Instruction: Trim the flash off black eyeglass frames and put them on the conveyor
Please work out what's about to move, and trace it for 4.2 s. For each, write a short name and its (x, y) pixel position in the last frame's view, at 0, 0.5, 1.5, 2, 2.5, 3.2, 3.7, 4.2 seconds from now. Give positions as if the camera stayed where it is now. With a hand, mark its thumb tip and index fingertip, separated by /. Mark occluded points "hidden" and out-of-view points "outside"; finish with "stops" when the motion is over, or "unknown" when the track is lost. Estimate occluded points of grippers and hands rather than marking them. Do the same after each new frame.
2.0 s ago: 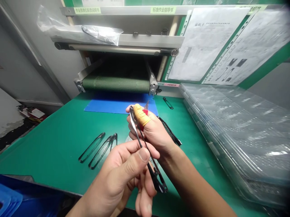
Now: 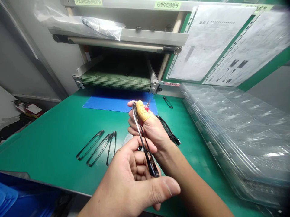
black eyeglass frame: (145, 140) (144, 147) (120, 153) (105, 156) (104, 144) (108, 140) stops
red utility knife: (145, 113) (148, 122) (148, 125) (151, 125) (148, 123) (150, 120) (151, 119) (162, 119)
left hand: (188, 191)/(157, 156) (151, 144)/(163, 182) (131, 127)/(128, 124) (129, 134)/(129, 134) (129, 129)/(129, 129) (137, 127)/(133, 126) (140, 126)/(135, 126) (141, 122)/(141, 122)
right hand: (135, 100)/(131, 104) (134, 102)/(135, 109) (128, 108)/(134, 117) (128, 137)/(134, 133) (126, 130)/(134, 131) (130, 128)/(138, 128) (131, 126)/(140, 128) (138, 120)/(143, 125)

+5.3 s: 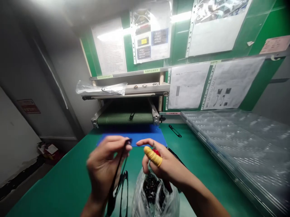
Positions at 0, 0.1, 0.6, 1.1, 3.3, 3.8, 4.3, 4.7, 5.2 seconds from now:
black eyeglass frame: (118, 178) (122, 180) (115, 177) (118, 172) outside outside outside outside hidden
red utility knife: (157, 156) (157, 157) (153, 163) (157, 156) hidden outside outside (150, 189) hidden
left hand: (134, 154)/(132, 154) (140, 157)/(141, 159) (141, 164)/(141, 169) (144, 156)/(145, 157) outside outside (120, 195)/outside outside/(131, 201) unknown
right hand: (141, 150)/(137, 150) (140, 156)/(143, 157) (138, 166)/(145, 169) (140, 157)/(147, 161) unknown

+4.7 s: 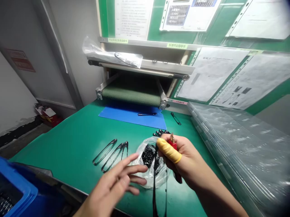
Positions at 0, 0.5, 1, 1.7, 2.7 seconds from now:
black eyeglass frame: (160, 181) hidden hidden hidden (111, 138)
red utility knife: (174, 154) hidden hidden hidden (194, 149)
right hand: (153, 138)/(160, 154) (160, 183)/(150, 172) (159, 184)/(147, 167) (171, 163)/(167, 164) (195, 150)/(192, 151)

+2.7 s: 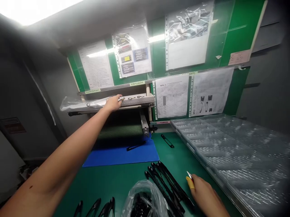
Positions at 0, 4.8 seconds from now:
red utility knife: (193, 183) (203, 204)
right hand: (194, 183)/(191, 186) (126, 158)/(122, 179)

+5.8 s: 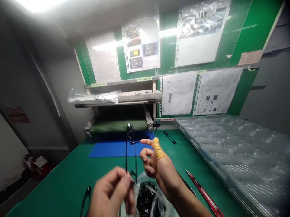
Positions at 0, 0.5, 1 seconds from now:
left hand: (125, 154)/(126, 171) (131, 86)/(128, 86) (146, 146)/(144, 141)
right hand: (154, 135)/(143, 142) (193, 119)/(174, 126) (187, 124)/(185, 131)

